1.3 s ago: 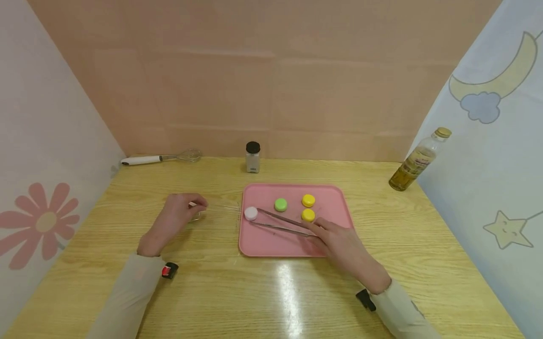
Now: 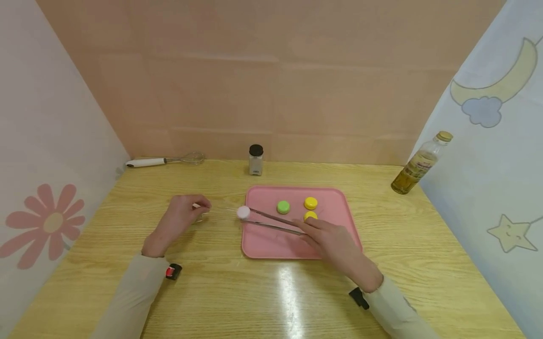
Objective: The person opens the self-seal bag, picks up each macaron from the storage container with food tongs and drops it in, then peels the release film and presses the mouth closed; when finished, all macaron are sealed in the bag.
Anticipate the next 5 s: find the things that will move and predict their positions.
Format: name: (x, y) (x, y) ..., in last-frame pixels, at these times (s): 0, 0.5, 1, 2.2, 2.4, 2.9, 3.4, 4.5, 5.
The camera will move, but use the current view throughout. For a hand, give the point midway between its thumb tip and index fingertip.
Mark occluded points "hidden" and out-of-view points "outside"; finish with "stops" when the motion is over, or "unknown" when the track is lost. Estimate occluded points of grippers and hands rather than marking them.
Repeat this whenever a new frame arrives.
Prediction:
metal food tongs: (287, 225) (259, 225) (247, 225) (246, 226) (253, 227) (277, 231) (304, 235) (351, 247) (350, 241)
pale pink macaron: (243, 213) (217, 220) (205, 223) (197, 228) stops
right hand: (300, 233) (274, 232) (260, 230) (260, 230) (269, 231) (295, 237) (322, 244) (377, 265) (373, 258)

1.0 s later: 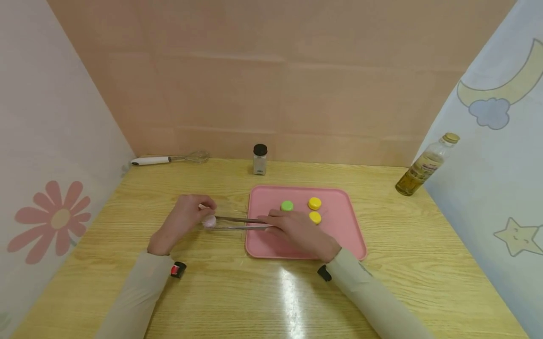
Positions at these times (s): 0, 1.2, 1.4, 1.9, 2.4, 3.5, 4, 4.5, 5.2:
metal food tongs: (251, 224) (250, 225) (257, 226) (280, 230) (308, 235) (355, 248) (353, 242) (351, 240) (340, 241)
yellow macaron: (315, 218) (315, 218) (315, 218) (315, 218) (315, 218) (315, 218) (315, 218) (314, 219) (301, 220)
right hand: (263, 229) (264, 229) (273, 231) (298, 237) (326, 244) (381, 267) (377, 259) (368, 254) (360, 254)

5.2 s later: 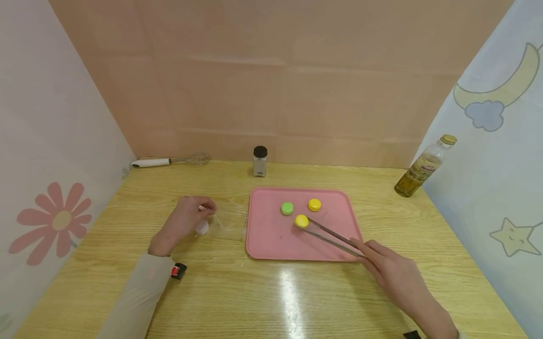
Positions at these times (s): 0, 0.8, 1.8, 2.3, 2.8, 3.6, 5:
metal food tongs: (339, 242) (298, 238) (264, 226) (251, 223) (245, 221) (257, 225) (331, 239)
yellow macaron: (301, 221) (257, 223) (226, 218) (215, 216) (210, 217) stops
right hand: (359, 254) (313, 247) (278, 233) (264, 229) (259, 228) (273, 231) (349, 251)

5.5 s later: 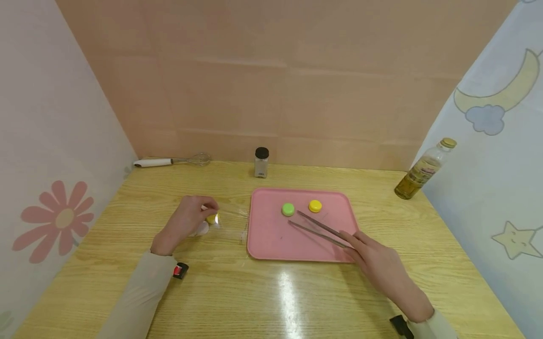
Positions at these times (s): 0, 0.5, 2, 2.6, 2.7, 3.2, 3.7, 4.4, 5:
metal food tongs: (330, 234) (325, 229) (275, 234) (257, 233) (254, 233) (251, 234) (253, 234) (288, 234) (330, 240)
green macaron: (288, 209) (288, 210) (238, 223) (220, 227) (218, 228) stops
right hand: (348, 246) (338, 238) (291, 242) (275, 239) (274, 239) (270, 241) (275, 240) (307, 243) (348, 251)

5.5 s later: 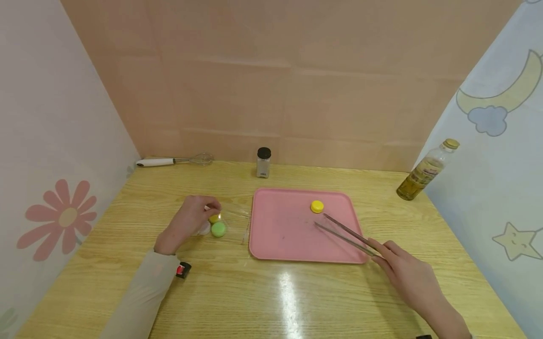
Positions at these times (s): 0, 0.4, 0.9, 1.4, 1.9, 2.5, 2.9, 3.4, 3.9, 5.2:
metal food tongs: (354, 239) (354, 234) (350, 228) (348, 228) (335, 232) (296, 237) (278, 232) (267, 226) (263, 227) (316, 230)
yellow macaron: (316, 206) (316, 206) (317, 206) (315, 206) (299, 210) (259, 222) (239, 220) (229, 215) stops
right hand: (376, 256) (375, 250) (368, 241) (366, 241) (355, 246) (315, 247) (296, 240) (283, 234) (278, 235) (335, 243)

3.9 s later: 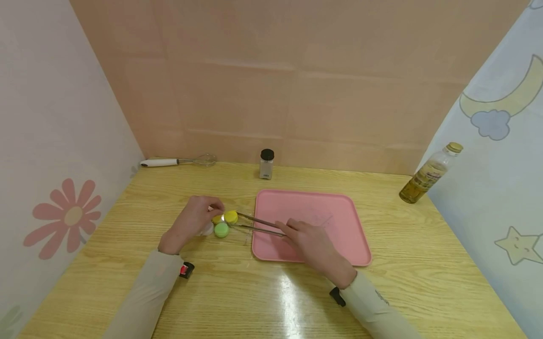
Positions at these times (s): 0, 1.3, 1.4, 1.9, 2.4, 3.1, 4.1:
metal food tongs: (266, 228) (320, 232) (331, 233) (383, 231) (400, 235) (402, 239) (411, 249)
right hand: (281, 236) (338, 245) (350, 246) (402, 247) (418, 249) (423, 254) (343, 244)

